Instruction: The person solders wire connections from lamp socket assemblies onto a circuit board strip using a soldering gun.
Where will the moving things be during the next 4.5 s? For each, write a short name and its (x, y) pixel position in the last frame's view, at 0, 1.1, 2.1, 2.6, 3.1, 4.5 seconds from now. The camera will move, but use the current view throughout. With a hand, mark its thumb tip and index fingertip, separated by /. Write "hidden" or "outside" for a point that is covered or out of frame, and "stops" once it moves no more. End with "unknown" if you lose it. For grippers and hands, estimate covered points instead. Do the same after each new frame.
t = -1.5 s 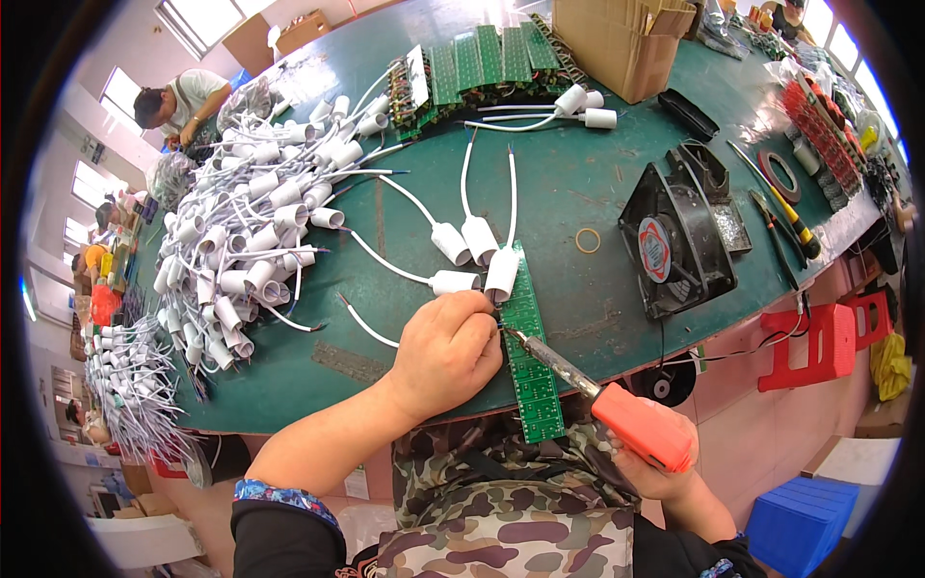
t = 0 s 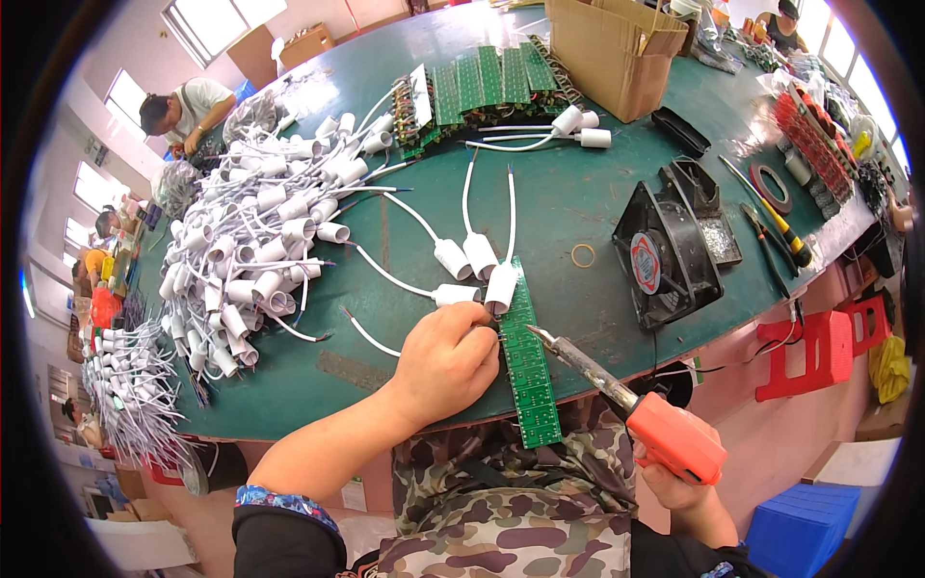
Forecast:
orange soldering gun: (655, 422) (684, 395) (683, 419) (653, 427) (631, 425) (619, 428)
white lamp socket with wire: (451, 338) (471, 315) stops
white lamp socket with wire: hidden (282, 212) (456, 365) (472, 349) (476, 344) hidden
left hand: (488, 347)/(484, 342) (278, 230)/(278, 219) (473, 386)/(493, 361) (491, 366)/(493, 354) (488, 361)/(495, 350) unknown
right hand: (633, 474)/(647, 424) (673, 444)/(675, 411) (658, 461)/(661, 449) (629, 476)/(654, 422) (616, 475)/(634, 423) (605, 472)/(627, 425)

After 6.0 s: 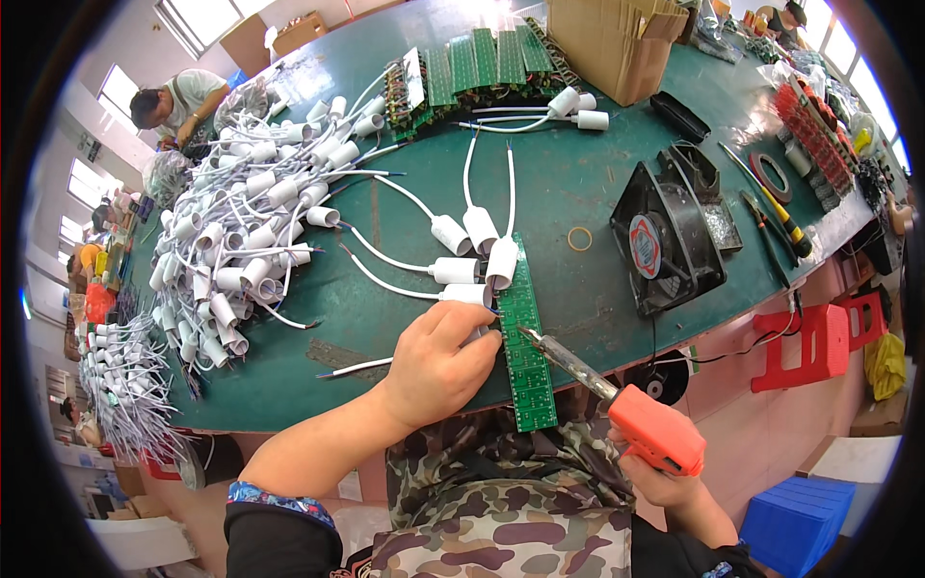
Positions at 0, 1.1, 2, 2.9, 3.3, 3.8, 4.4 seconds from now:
orange soldering gun: (636, 412) (622, 421) (658, 422) (728, 390) (720, 390) (683, 418) (650, 441)
white lamp socket with wire: (471, 334) hidden (469, 337) (510, 304) stops
white lamp socket with wire: (324, 217) (324, 217) (324, 217) (324, 217) (324, 215) (442, 318) (440, 339)
right hand: (616, 465)/(637, 407) (612, 459)/(626, 424) (635, 459)/(648, 424) (698, 435)/(712, 397) (691, 434)/(701, 398) (654, 461)/(653, 451) (621, 478)/(625, 457)

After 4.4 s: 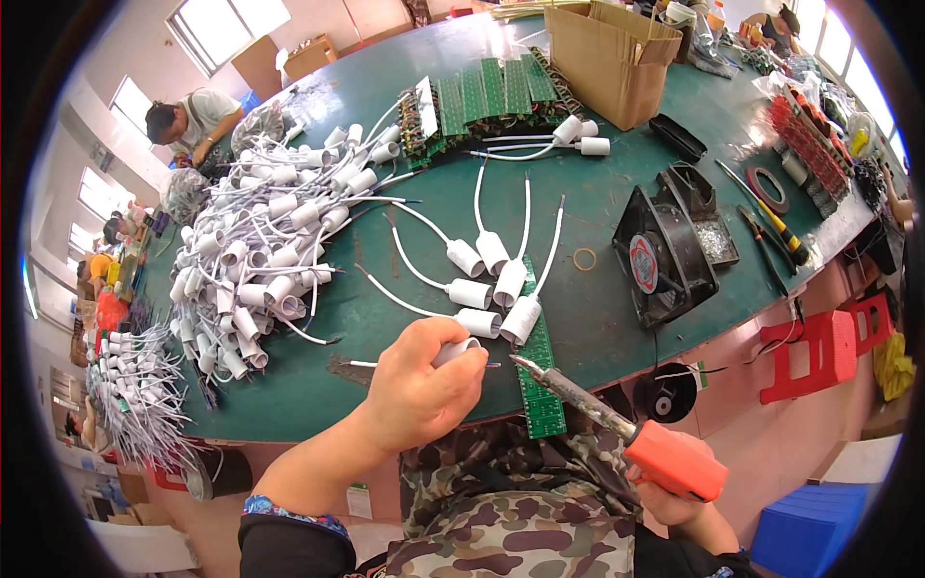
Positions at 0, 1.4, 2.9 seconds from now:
white lamp socket with wire: (457, 351) (466, 352) (469, 369)
right hand: (628, 484)/(631, 463) (627, 490)/(637, 456) (633, 485)/(653, 434)

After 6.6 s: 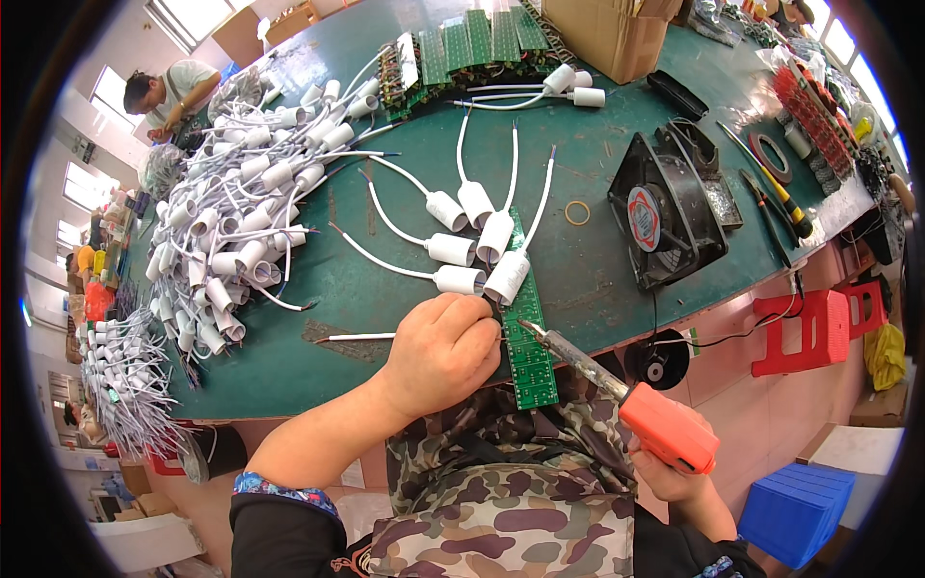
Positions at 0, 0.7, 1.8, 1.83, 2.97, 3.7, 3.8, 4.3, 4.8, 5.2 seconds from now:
orange soldering gun: (647, 410) (646, 411) (633, 416) (632, 416) (646, 416) (669, 406) (671, 404) (703, 382) (694, 372) (688, 378)
white lamp socket with wire: (460, 331) (464, 322) (464, 324) (464, 324) (463, 323) (461, 322) (461, 322) (464, 297) stops
right hand: (624, 458)/(645, 409) (630, 450)/(636, 424) (615, 462)/(635, 414) (612, 463)/(633, 415) (628, 452)/(633, 433) (639, 450)/(646, 430) (642, 449)/(647, 437) (677, 433)/(681, 396) (673, 419)/(682, 383) (670, 423)/(678, 387)

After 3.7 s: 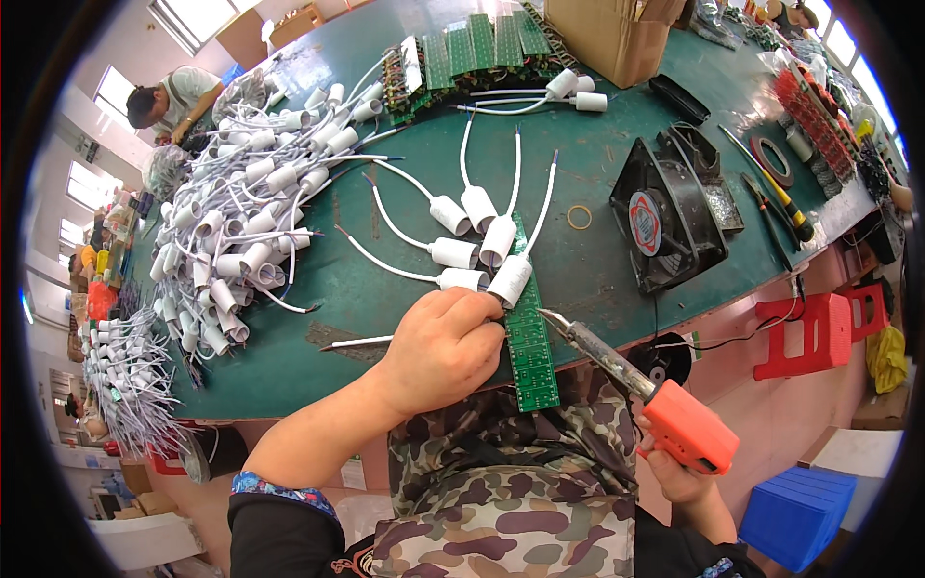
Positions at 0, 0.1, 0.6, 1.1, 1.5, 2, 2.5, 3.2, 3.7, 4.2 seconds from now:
orange soldering gun: (669, 409) (672, 407) (704, 385) (694, 376) (689, 381) (691, 398) (660, 419) (641, 364) (614, 353) (679, 357)
white lamp socket with wire: (463, 325) (463, 325) (466, 300) stops
white lamp socket with wire: hidden hidden hidden hidden (338, 127) (427, 213) (459, 326) (507, 388) (510, 391) (457, 357)
right hand: (639, 453)/(646, 433) (642, 452)/(647, 440) (678, 437)/(682, 399) (674, 422)/(683, 386) (671, 427)/(679, 391) (663, 444)/(671, 407) (631, 464)/(637, 450) (562, 413)/(596, 348) (572, 396)/(580, 395) (616, 413)/(620, 390)

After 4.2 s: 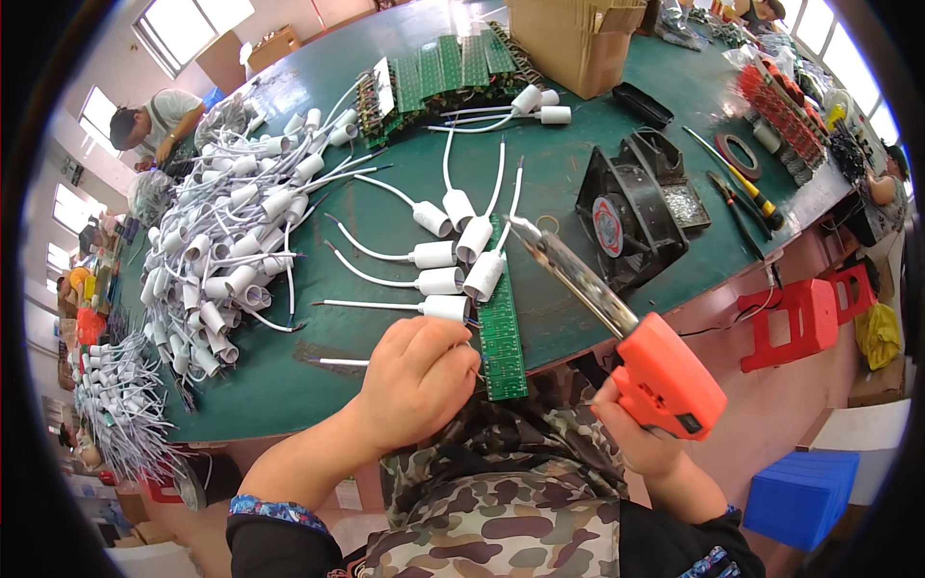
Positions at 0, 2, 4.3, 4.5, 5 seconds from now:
orange soldering gun: (653, 351) (613, 420) (621, 427) stops
right hand: (596, 410)/(598, 387) (600, 458)/(604, 429) (611, 456)/(612, 442) (611, 456)/(611, 442) (613, 457)/(616, 429)

